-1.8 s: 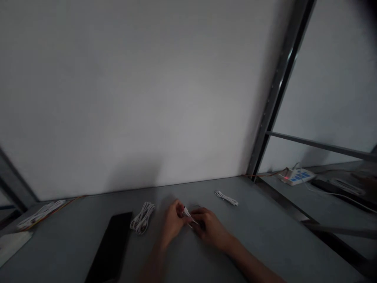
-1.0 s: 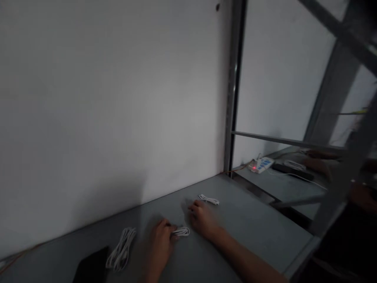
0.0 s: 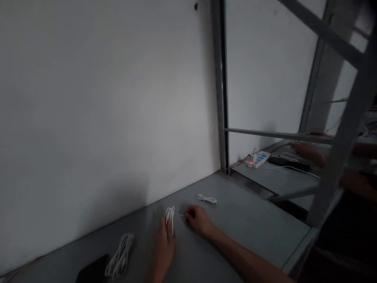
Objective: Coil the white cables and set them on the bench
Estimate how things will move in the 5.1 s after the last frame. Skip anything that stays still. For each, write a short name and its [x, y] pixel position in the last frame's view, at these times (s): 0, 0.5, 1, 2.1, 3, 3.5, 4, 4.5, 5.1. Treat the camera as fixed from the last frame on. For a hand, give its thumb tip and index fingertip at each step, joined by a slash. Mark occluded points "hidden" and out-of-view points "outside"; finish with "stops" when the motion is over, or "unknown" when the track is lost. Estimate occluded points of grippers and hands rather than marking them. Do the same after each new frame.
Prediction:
small coiled white cable: [180, 223] [181, 217] [179, 220] [182, 217] [180, 216] [180, 215] [181, 215] [178, 217] [178, 217]
right hand: [188, 216]/[185, 220] [179, 227]/[177, 231] [175, 232]/[178, 235] [181, 227]/[181, 229] [178, 222]/[181, 227] [177, 222]/[180, 228] [177, 223]/[182, 229] [176, 220]/[180, 229] [176, 217]/[179, 228]

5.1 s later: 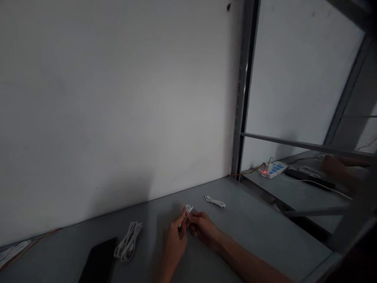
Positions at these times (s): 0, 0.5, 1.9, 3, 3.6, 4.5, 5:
small coiled white cable: [187, 213] [190, 214] [187, 215] [183, 227] [184, 219] stops
right hand: [186, 212]/[186, 223] [184, 221]/[188, 228] [184, 219]/[187, 228] [186, 224]/[188, 232] [187, 228]/[191, 236] [185, 227]/[188, 234] [184, 229]/[186, 234]

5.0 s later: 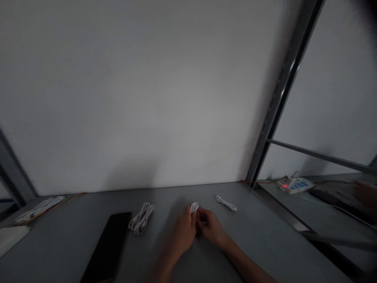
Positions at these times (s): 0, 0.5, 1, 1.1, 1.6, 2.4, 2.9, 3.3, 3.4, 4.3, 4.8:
small coiled white cable: [194, 209] [193, 211] [191, 213] [191, 212] [192, 212] [193, 213] [192, 219] [193, 213] [194, 213] [194, 212] [199, 213]
left hand: [195, 212]/[193, 209] [193, 216]/[193, 212] [189, 218]/[191, 221] [188, 219]/[191, 220] [188, 220]/[192, 214] [189, 220]/[193, 213] unknown
right hand: [193, 218]/[195, 224] [196, 223]/[195, 227] [195, 225]/[195, 230] [196, 225]/[196, 230] [195, 226]/[195, 229] [196, 226]/[194, 229] [195, 223]/[198, 228] [195, 217]/[196, 222] stops

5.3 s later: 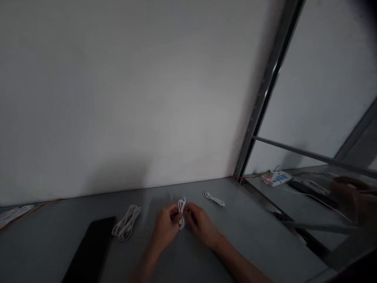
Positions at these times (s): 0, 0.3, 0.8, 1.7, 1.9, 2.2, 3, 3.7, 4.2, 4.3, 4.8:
small coiled white cable: [181, 213] [181, 217] [184, 213] [178, 228] [179, 226] [184, 218] [189, 209] [191, 212] [176, 213] [177, 213] [204, 203]
thicker coiled white cable: [128, 223] [128, 223] [128, 223] [128, 223] [128, 223] [128, 223] [128, 223] [128, 223] [128, 223] [128, 223] [121, 229]
left hand: [182, 215]/[185, 217] [181, 218]/[184, 219] [182, 216]/[185, 216] [181, 220]/[180, 226] [181, 217]/[181, 223] [188, 212]/[187, 216] [186, 213]/[189, 213] [189, 218]/[191, 217] [181, 210]/[177, 212] [181, 211]/[179, 213] [140, 215]/[139, 211]
right hand: [185, 213]/[185, 220] [186, 218]/[183, 223] [186, 213]/[188, 221] [182, 225]/[183, 231] [182, 218]/[185, 228] [183, 209]/[188, 221] [189, 213]/[193, 215] [189, 215]/[196, 218] [179, 218]/[179, 222] [179, 219]/[179, 225] [209, 207]/[209, 212]

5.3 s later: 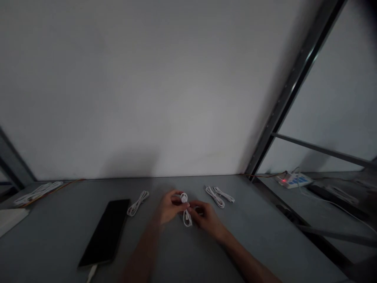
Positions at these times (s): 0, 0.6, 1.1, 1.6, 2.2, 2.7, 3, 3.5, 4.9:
thicker coiled white cable: [186, 210] [187, 214] [185, 223] [185, 212] [186, 215] [185, 214] [184, 213] [187, 215] [191, 216]
left hand: [191, 204]/[185, 196] [192, 204]/[189, 201] [189, 210]/[186, 212] [191, 203]/[193, 196] [196, 204]/[197, 200] [193, 202]/[190, 201] [192, 202]/[190, 199] unknown
right hand: [186, 208]/[184, 209] [188, 208]/[189, 218] [189, 221]/[188, 225] [189, 210]/[191, 218] [191, 215]/[193, 219] [191, 214]/[189, 219] [190, 212]/[188, 217] [190, 217]/[187, 220] [193, 209]/[192, 212]

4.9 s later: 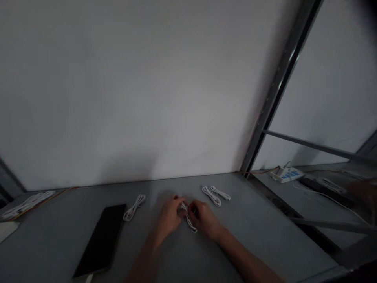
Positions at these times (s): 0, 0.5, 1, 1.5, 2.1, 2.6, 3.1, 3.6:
left hand: [184, 211]/[188, 205] [182, 212]/[188, 214] [177, 214]/[184, 216] [178, 215]/[182, 215] [178, 213]/[180, 214] [178, 214]/[178, 214] stops
right hand: [190, 210]/[189, 213] [192, 209]/[190, 212] [197, 210]/[195, 212] [197, 210]/[195, 212] [197, 210]/[195, 212] [198, 213]/[198, 213] [197, 213]/[202, 210] [198, 213]/[202, 210]

